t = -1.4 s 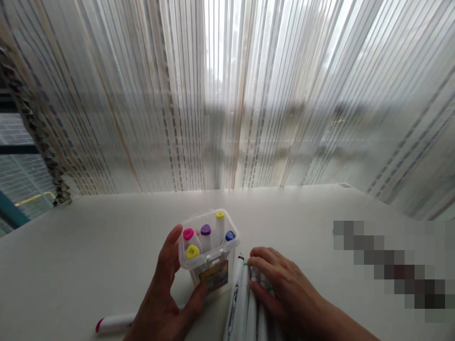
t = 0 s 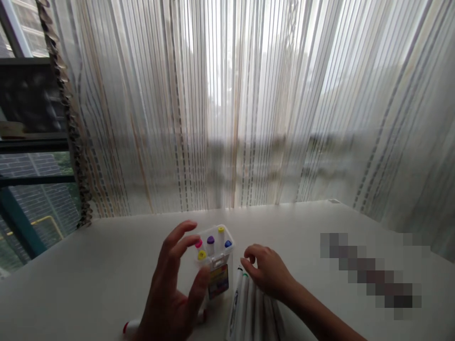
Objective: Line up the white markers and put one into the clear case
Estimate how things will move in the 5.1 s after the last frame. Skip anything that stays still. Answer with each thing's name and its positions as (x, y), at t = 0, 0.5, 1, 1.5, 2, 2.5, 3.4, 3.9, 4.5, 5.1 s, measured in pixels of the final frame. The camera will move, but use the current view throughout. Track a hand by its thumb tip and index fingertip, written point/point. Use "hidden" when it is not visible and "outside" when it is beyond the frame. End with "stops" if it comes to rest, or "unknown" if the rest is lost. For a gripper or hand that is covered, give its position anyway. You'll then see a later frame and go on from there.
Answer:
left hand: (203, 270)/(202, 245) (196, 271)/(182, 241) (204, 276)/(190, 246) stops
right hand: (245, 260)/(246, 264) (247, 271)/(244, 271) (249, 272)/(246, 273) stops

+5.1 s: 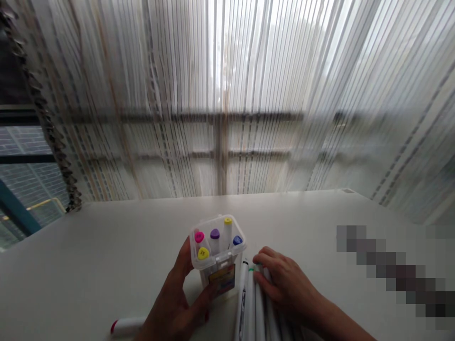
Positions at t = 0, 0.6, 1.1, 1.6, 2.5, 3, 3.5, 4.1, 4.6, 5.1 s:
white marker with black ends: (242, 299) (242, 299) (242, 299) (242, 299) (242, 299) (242, 299) (242, 299) (233, 314) (235, 311) (238, 300)
white marker with dark green ends: (251, 303) (251, 303) (251, 303) (251, 303) (251, 303) (251, 303) (251, 303) (241, 318) (246, 307) (249, 289)
white marker with teal ends: (259, 303) (259, 303) (259, 303) (259, 303) (258, 301) (259, 301) (256, 306) (255, 286) (254, 281) (257, 281)
white marker with orange ends: (269, 306) (269, 306) (269, 306) (269, 306) (269, 298) (269, 300) (266, 304) (266, 297) stops
right hand: (258, 271)/(253, 271) (258, 271)/(253, 271) (258, 271)/(254, 271) (280, 320)/(258, 256) outside/(251, 260) (265, 340)/(255, 262) outside/(248, 270) outside/(236, 279) outside/(224, 318) outside/(231, 305)

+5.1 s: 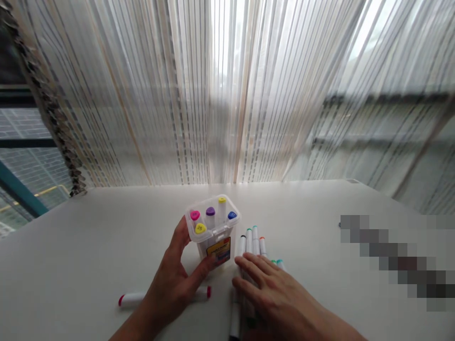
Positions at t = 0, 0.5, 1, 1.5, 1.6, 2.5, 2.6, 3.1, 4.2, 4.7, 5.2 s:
white marker with black ends: (238, 278) (240, 268) stops
white marker with orange ends: (267, 275) (267, 275) (267, 275) (267, 282) (265, 282) (262, 269) (261, 265) stops
white marker with light green ends: (282, 296) (282, 296) (282, 296) (282, 296) (282, 296) (282, 296) (282, 296) (272, 288) (271, 280) (271, 278) (271, 276)
white marker with light blue ends: (292, 297) (292, 297) (292, 297) (292, 297) (292, 297) (292, 297) (292, 297) (292, 297) (285, 298) (284, 294) (281, 291)
right hand: (242, 338)/(231, 283) (241, 326)/(233, 286) (254, 324)/(242, 260) (268, 333)/(254, 244) (267, 328)/(256, 243) (271, 318)/(259, 239) (283, 325)/(264, 247) (271, 276)/(269, 245) (274, 253)/(269, 233) (270, 255)/(266, 242) (277, 257)/(282, 265)

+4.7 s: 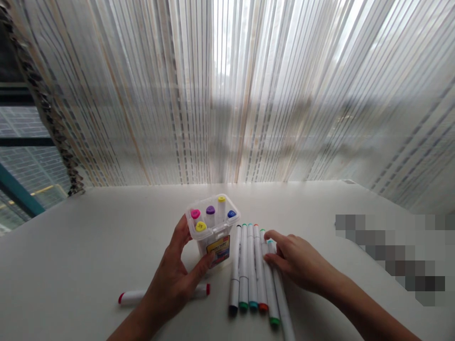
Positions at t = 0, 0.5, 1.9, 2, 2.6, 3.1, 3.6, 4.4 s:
white marker with light green ends: (269, 277) (269, 274) (267, 264) stops
white marker with light blue ends: (281, 291) (280, 287) (276, 265) (275, 265) (276, 264) (280, 262) (286, 261) (213, 153)
right hand: (268, 254)/(264, 241) (275, 256)/(279, 263) (266, 253)/(259, 235) (266, 253)/(259, 235) (271, 251)/(264, 245) (275, 255)/(266, 232) (283, 253)/(269, 236) (197, 135)/(222, 145)

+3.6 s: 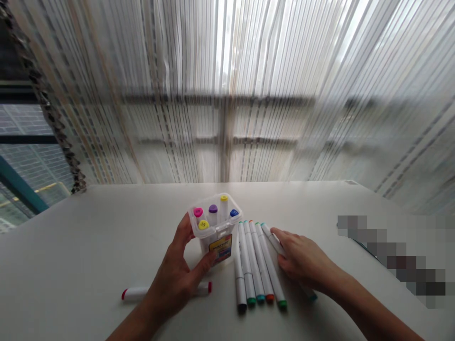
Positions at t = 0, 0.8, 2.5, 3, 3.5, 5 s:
white marker with light blue ends: (287, 260) (221, 152) (208, 220) stops
right hand: (284, 253)/(271, 235) (201, 133)/(225, 144) unknown

